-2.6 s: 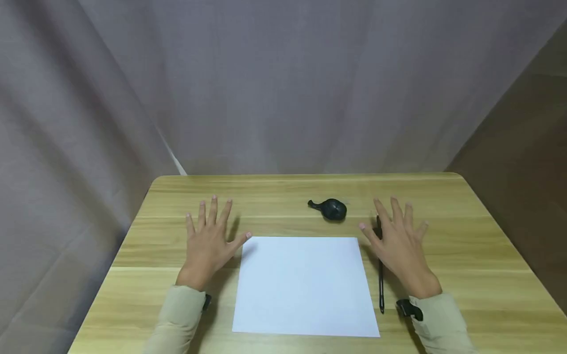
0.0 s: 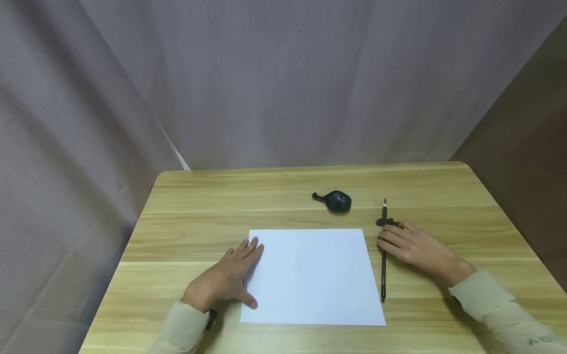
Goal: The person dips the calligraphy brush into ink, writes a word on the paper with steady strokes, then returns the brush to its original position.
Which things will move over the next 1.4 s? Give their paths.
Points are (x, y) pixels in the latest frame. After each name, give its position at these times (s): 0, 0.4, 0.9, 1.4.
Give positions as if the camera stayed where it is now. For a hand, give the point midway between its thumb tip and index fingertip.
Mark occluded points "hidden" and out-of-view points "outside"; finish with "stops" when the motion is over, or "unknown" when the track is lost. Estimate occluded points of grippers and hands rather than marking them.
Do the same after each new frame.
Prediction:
dark calligraphy brush: (384, 250) (384, 250) (394, 241) (398, 202)
right hand: (396, 239) (398, 239) (401, 229) (386, 199)

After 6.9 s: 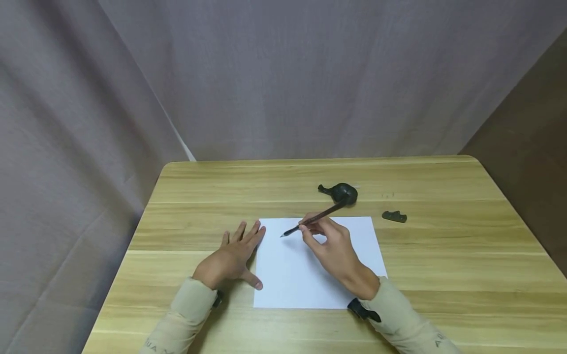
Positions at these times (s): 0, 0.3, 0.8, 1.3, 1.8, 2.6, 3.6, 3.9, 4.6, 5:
dark calligraphy brush: (314, 219) (312, 221) (311, 223) (309, 227) (304, 247) (313, 225) (310, 224) (312, 229) (312, 233) (312, 228)
right hand: (310, 226) (307, 228) (307, 229) (305, 234) (301, 252) (309, 232) (307, 232) (311, 237) (312, 241) (313, 234)

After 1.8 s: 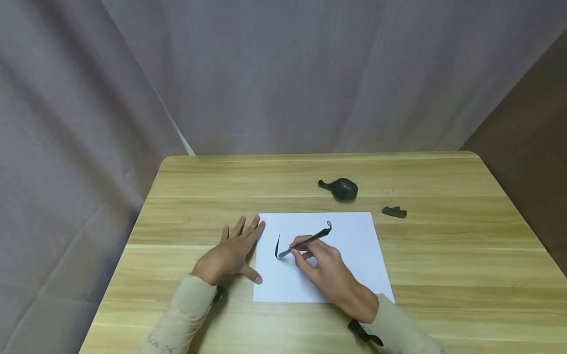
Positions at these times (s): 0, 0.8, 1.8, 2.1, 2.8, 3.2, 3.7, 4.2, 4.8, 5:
dark calligraphy brush: (304, 243) (313, 221) (310, 220) (312, 225) (311, 229) (312, 223) (317, 216) (330, 213) (328, 224) (326, 228)
right hand: (301, 248) (309, 228) (307, 227) (311, 232) (312, 237) (313, 230) (316, 221) (326, 220) (323, 228) (322, 230)

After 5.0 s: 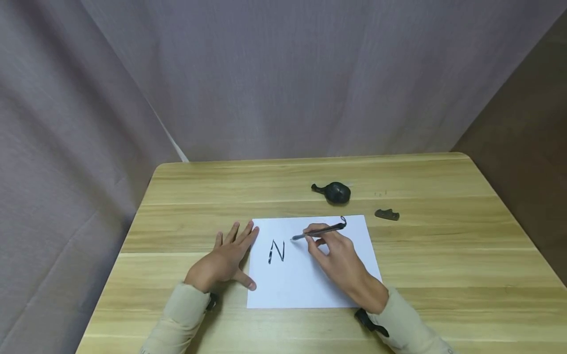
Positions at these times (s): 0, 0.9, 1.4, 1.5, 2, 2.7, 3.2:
dark calligraphy brush: (318, 232) (321, 242) (325, 249) (325, 248) (327, 236) (337, 225) (345, 220)
right hand: (315, 234) (317, 245) (320, 253) (320, 252) (324, 240) (332, 229) (337, 226)

